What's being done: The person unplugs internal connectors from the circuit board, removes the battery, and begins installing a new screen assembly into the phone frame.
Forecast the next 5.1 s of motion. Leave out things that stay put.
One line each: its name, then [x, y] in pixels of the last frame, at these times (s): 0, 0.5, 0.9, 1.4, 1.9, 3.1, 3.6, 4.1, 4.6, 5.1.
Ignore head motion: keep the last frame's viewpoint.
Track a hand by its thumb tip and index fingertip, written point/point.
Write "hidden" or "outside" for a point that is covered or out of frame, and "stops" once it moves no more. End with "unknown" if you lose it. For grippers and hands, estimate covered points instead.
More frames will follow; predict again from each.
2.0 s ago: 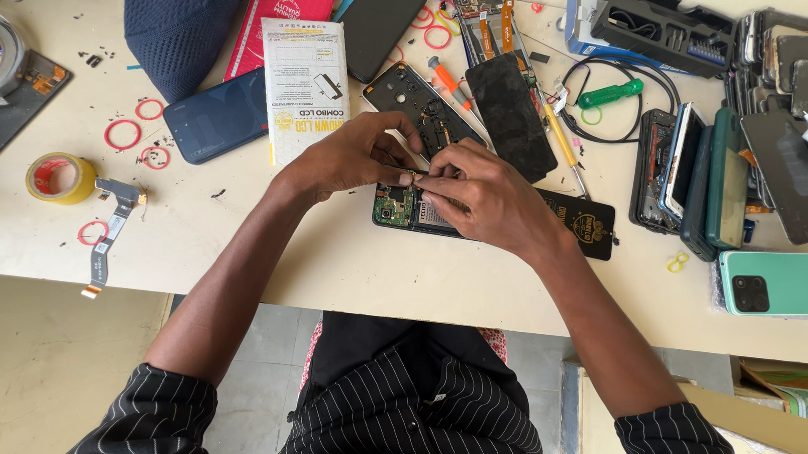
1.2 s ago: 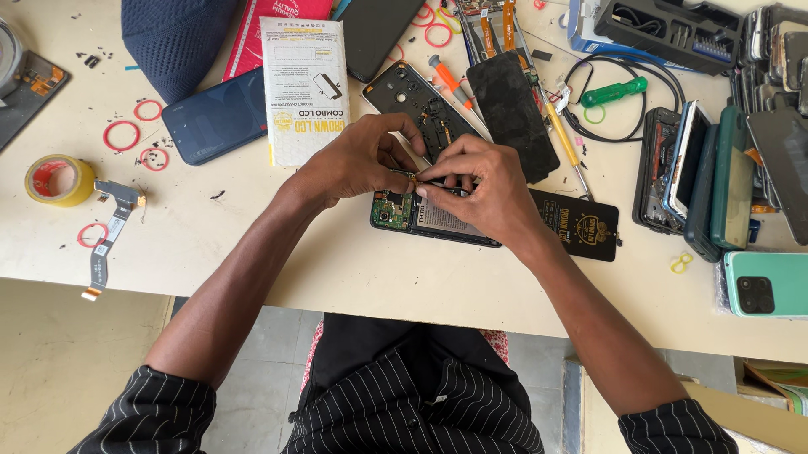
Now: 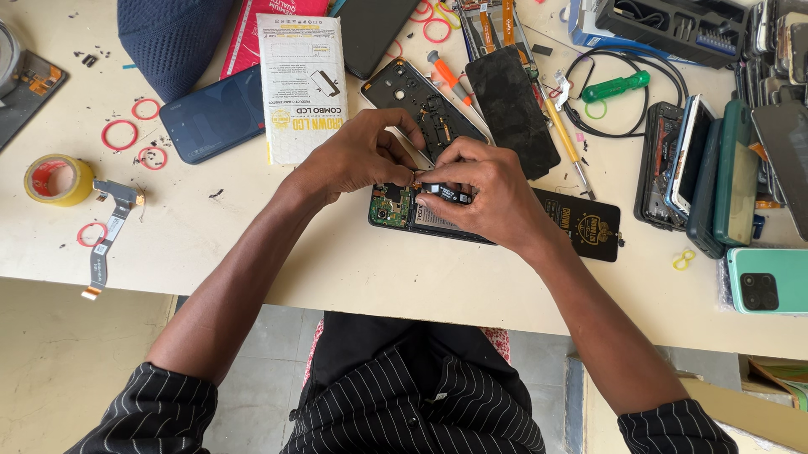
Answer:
opened phone with exposed circuit board and battery: [431, 213] [430, 216] [434, 214] [434, 214] [434, 213] [436, 214] [443, 203] [452, 198] stops
left hand: [410, 187]/[417, 152] [412, 188]/[421, 152] [412, 184]/[423, 150] [412, 187]/[423, 149] [411, 185]/[421, 150] [415, 186]/[423, 154] [421, 195]/[430, 137] [443, 179]/[438, 128] [445, 190]/[443, 128] [446, 188]/[440, 125]
right hand: [422, 203]/[422, 181] [419, 205]/[421, 183] [424, 198]/[424, 178] [424, 202]/[425, 183] [426, 198]/[428, 178] [423, 204]/[423, 181] [433, 177]/[435, 165] [451, 162]/[447, 146] [451, 172]/[449, 156] [449, 166]/[450, 152]

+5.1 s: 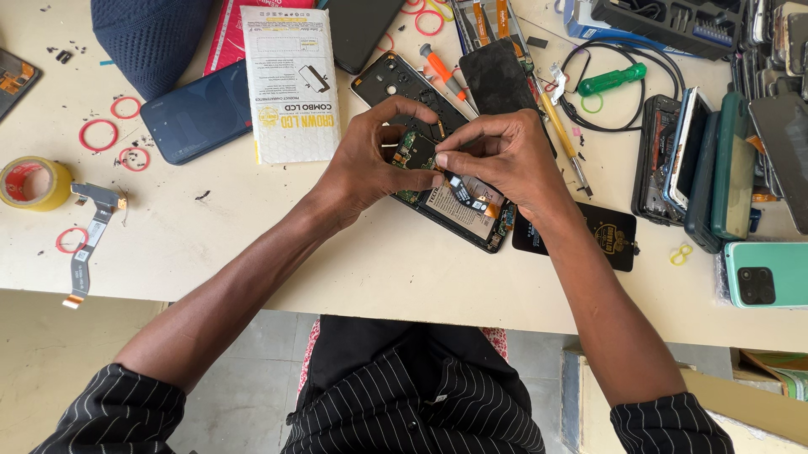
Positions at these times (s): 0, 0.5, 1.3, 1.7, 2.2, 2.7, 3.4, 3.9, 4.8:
left hand: [438, 187]/[432, 121] [440, 188]/[431, 122] [439, 192]/[440, 120] [428, 199]/[437, 137] [417, 179]/[432, 136] [418, 181]/[432, 137] [420, 186]/[437, 139] [422, 188]/[436, 140] [429, 194]/[436, 148]
right hand: [442, 164]/[443, 149] [441, 164]/[444, 149] [440, 169]/[446, 151] [436, 173]/[435, 157] [430, 187]/[433, 160] [429, 186]/[435, 162] [434, 192]/[439, 170] [435, 193]/[433, 166] [435, 193]/[429, 167]

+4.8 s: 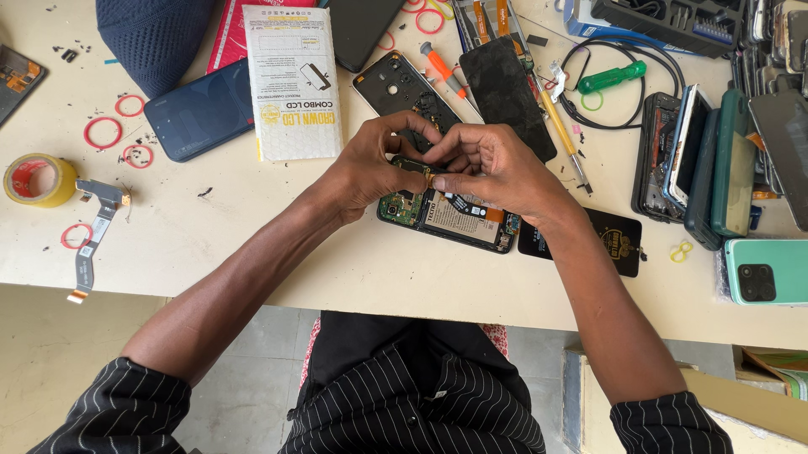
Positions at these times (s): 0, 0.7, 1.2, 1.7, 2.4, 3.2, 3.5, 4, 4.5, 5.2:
opened phone with exposed circuit board and battery: [448, 208] [454, 214] [457, 219] [443, 197] [448, 186] [439, 186] stops
black Crown LCD replacement screen: [591, 240] [591, 240] [552, 235] [530, 187] [535, 173] [569, 166] stops
left hand: [429, 191]/[436, 146] [438, 239]/[449, 164] [423, 256]/[439, 186] [417, 236]/[410, 176] [425, 233]/[438, 157] [405, 207]/[433, 158] [407, 208]/[434, 160] [406, 209]/[434, 160] [408, 208]/[440, 157] [409, 212]/[442, 161]
right hand: [435, 190]/[429, 164] [482, 187]/[481, 150] [540, 278]/[535, 202] [536, 230]/[518, 148] [522, 227]/[504, 145] [436, 241]/[437, 234] [443, 239]/[445, 235] stops

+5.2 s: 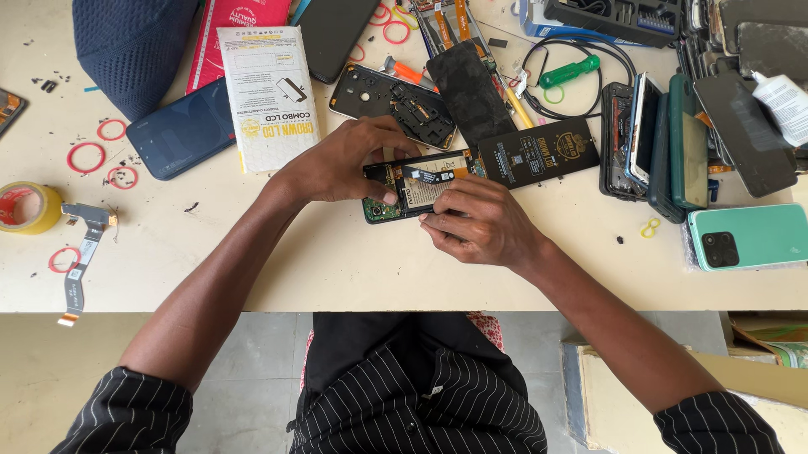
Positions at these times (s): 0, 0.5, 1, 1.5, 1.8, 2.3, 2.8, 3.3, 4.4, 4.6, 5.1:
opened phone with exposed circuit board and battery: [419, 185] [420, 186] [420, 187] [420, 187] [420, 187] [419, 188] [420, 189] [419, 189] [434, 183] [435, 184] [438, 196]
black Crown LCD replacement screen: [538, 154] [538, 154] [538, 154] [538, 154] [538, 154] [538, 154] [538, 154] [538, 154] [530, 157] [530, 157] [522, 151]
left hand: [390, 208]/[418, 158] [389, 209]/[416, 159] [390, 209]/[416, 159] [390, 208]/[419, 158] [388, 209]/[415, 160] [390, 209]/[420, 156] [391, 211]/[420, 158] [389, 211]/[417, 158] [432, 229]/[437, 138] [434, 227]/[435, 140] [443, 231]/[428, 157]
right hand: [426, 229]/[428, 224] [425, 229]/[430, 225] [425, 229]/[429, 226] [425, 229]/[430, 227] [424, 228]/[429, 226] [424, 229]/[430, 227] [423, 230]/[431, 229] [424, 229]/[430, 230] [525, 202]/[514, 110] [537, 198]/[516, 113] [543, 187]/[512, 121]

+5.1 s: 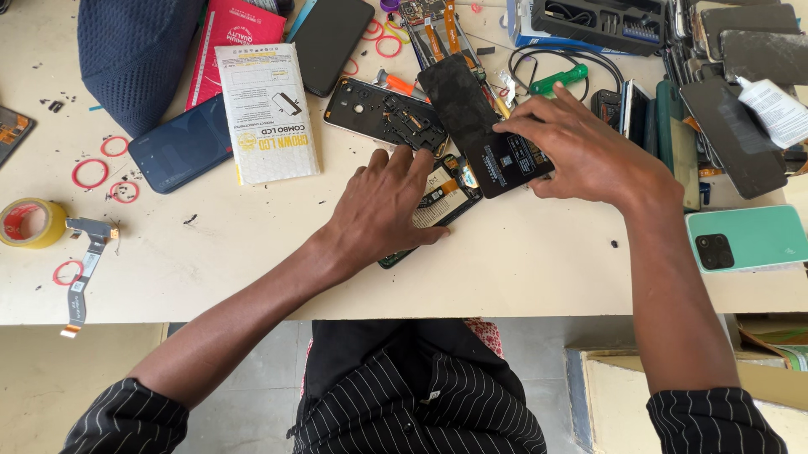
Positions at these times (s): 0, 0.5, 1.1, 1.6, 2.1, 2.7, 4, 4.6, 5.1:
opened phone with exposed circuit board and battery: [433, 204] [429, 233] [413, 239] stops
black Crown LCD replacement screen: [515, 159] [475, 139] [451, 139] [446, 113] [448, 117] [448, 120] [444, 125] stops
left hand: [438, 238]/[422, 167] [455, 250]/[413, 179] [427, 155]/[432, 119] [425, 160]/[425, 126] [419, 119]/[431, 125] [415, 116]/[437, 118] [412, 113]/[431, 122] [413, 115]/[435, 119] [411, 111]/[428, 124]
right hand: [537, 194]/[504, 130] [508, 152]/[451, 117] [489, 129]/[409, 93] [508, 81]/[482, 75] [490, 101]/[461, 94] [493, 103]/[462, 102] [487, 106]/[461, 117] stops

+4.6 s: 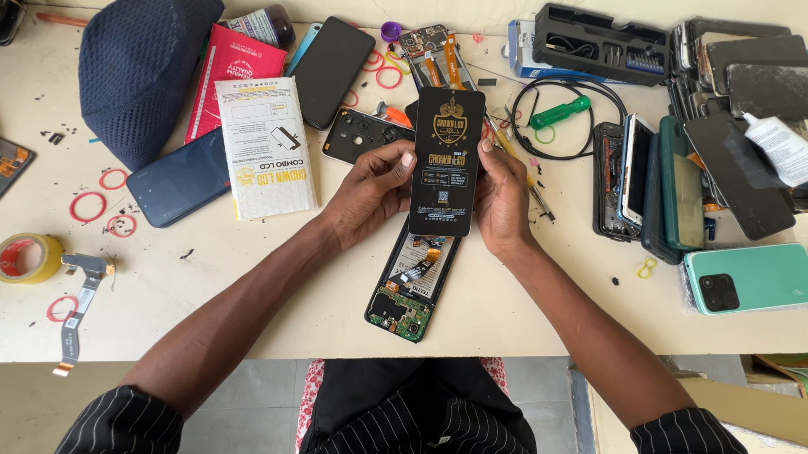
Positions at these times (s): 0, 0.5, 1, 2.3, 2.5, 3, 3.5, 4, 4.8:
white and yellow Combo LCD packet: [266, 148] [266, 148] [266, 148] [257, 144] [246, 133] [372, 34] [500, 89] [483, 141] [446, 136]
left hand: [412, 153]/[434, 155] [410, 149]/[427, 161] [409, 149]/[425, 160] [413, 148]/[429, 154] [411, 152]/[429, 155] [408, 149]/[423, 165] [410, 151]/[429, 166] [414, 153]/[428, 174] [413, 155]/[387, 104]
right hand: [489, 143]/[464, 142] [486, 143]/[462, 147] [508, 125]/[484, 116] [254, 212]/[266, 119] [269, 190]/[266, 110] [398, 44]/[403, 45] [497, 135]/[503, 116] [481, 191]/[473, 181] [471, 180]/[455, 172]

